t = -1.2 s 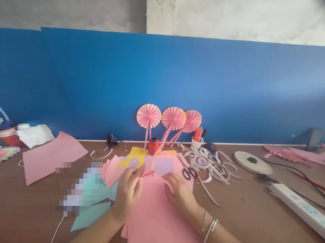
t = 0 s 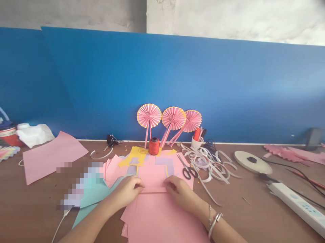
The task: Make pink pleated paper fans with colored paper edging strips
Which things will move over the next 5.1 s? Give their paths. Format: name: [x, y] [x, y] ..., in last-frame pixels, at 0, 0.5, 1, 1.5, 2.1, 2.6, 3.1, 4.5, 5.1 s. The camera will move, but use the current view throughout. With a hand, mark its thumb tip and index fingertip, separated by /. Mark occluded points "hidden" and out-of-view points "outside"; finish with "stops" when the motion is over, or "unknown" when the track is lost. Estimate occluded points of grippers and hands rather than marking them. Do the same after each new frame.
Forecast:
pink pleated paper with yellow edging: [152, 180] [152, 179] [152, 179] [152, 179] [155, 169] [153, 167] [156, 179] [154, 181] [155, 182]
left hand: [140, 187]/[145, 192] [139, 186]/[143, 190] [138, 187]/[143, 191] [148, 191]/[150, 196] [149, 184]/[152, 189] [141, 177]/[147, 172] [148, 191]/[153, 194] [145, 190]/[149, 196] [144, 187]/[149, 194]
right hand: [171, 188]/[164, 187] [171, 188]/[167, 189] [172, 188]/[167, 190] [170, 192]/[165, 197] [169, 186]/[162, 186] [165, 197]/[155, 193] [168, 191]/[165, 195] [176, 189]/[166, 191] [174, 188]/[171, 193]

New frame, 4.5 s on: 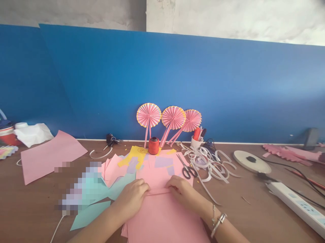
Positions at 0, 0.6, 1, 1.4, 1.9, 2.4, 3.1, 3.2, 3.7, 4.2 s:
pink pleated paper with yellow edging: [154, 181] [154, 182] [154, 182] [154, 182] [154, 181] [153, 182] [150, 169] [148, 167] [153, 172] [154, 183]
left hand: [145, 190]/[149, 196] [144, 187]/[148, 193] [144, 187]/[148, 191] [144, 187]/[147, 195] [148, 196]/[152, 199] [129, 198]/[136, 202] [154, 181]/[157, 184] [153, 179]/[154, 188] [146, 185]/[154, 179] [141, 191]/[144, 200]
right hand: [176, 189]/[166, 191] [173, 188]/[171, 192] [173, 188]/[169, 191] [173, 188]/[169, 191] [171, 189]/[167, 190] [173, 193]/[169, 197] [166, 187]/[157, 184] [163, 190]/[153, 187] [165, 189]/[156, 186] [177, 194]/[167, 192]

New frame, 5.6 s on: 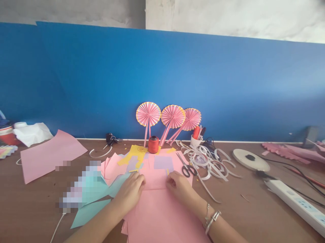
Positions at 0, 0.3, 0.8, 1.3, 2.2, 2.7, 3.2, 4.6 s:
pink pleated paper with yellow edging: [153, 180] [154, 180] [154, 170] [156, 165] [157, 182] [156, 181] [155, 181] [153, 172]
left hand: [141, 185]/[145, 188] [148, 189]/[150, 195] [133, 178]/[140, 185] [148, 178]/[152, 180] [144, 190]/[148, 193] [143, 184]/[146, 189] [142, 183]/[145, 188] [134, 181]/[142, 186]
right hand: [172, 185]/[168, 185] [169, 189]/[164, 194] [172, 183]/[162, 182] [162, 192]/[154, 190] [174, 188]/[167, 189] [172, 183]/[170, 186] [171, 182]/[169, 185] [171, 183]/[163, 180]

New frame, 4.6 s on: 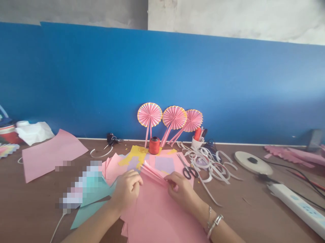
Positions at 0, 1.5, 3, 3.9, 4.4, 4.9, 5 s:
pink pleated paper with yellow edging: [154, 173] [157, 186] [157, 182] [147, 169] [156, 175] [157, 184] [157, 184]
left hand: [135, 182]/[142, 187] [148, 190]/[152, 196] [152, 190]/[155, 194] [153, 180]/[154, 184] [151, 184]/[154, 185] [145, 190]/[149, 196] [146, 187]/[151, 193]
right hand: [172, 185]/[164, 181] [171, 190]/[163, 193] [169, 188]/[163, 190] [162, 191]/[152, 185] [165, 187]/[158, 182] [174, 192]/[165, 192] [174, 192]/[163, 189]

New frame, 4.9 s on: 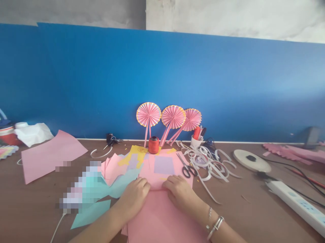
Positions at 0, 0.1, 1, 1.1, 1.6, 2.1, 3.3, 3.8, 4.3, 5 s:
pink pleated paper with yellow edging: [156, 183] [157, 183] [157, 181] [156, 181] [156, 181] [156, 180] [145, 166] [142, 164] [157, 168] [157, 182]
left hand: [145, 189]/[149, 195] [146, 187]/[151, 192] [146, 181]/[150, 185] [146, 181]/[150, 185] [146, 182]/[150, 186] [152, 187]/[157, 189] [146, 173]/[148, 175] [145, 169]/[147, 172] [144, 177]/[150, 178] [147, 185]/[152, 190]
right hand: [173, 191]/[164, 191] [173, 190]/[162, 188] [172, 183]/[166, 183] [170, 183]/[166, 182] [171, 183]/[166, 182] [169, 186]/[163, 190] [161, 193]/[152, 188] [163, 188]/[161, 191] [178, 167]/[185, 156] [167, 188]/[162, 185]

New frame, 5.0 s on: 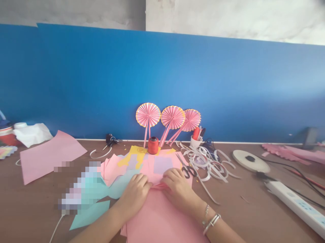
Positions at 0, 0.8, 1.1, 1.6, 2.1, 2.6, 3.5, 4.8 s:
pink pleated paper with yellow edging: [156, 183] [156, 184] [156, 183] [157, 182] [152, 183] [149, 163] [152, 167] [141, 178]
left hand: [147, 186]/[151, 190] [144, 185]/[151, 190] [145, 183]/[152, 186] [148, 186]/[158, 185] [133, 182]/[136, 192] [153, 171]/[155, 166] [157, 167]/[157, 178] [168, 211]/[169, 198]
right hand: [166, 188]/[162, 185] [173, 188]/[162, 186] [172, 183]/[161, 184] [171, 183]/[165, 181] [173, 189]/[164, 192] [162, 180]/[158, 177] [155, 159]/[156, 165] [154, 175]/[154, 165]

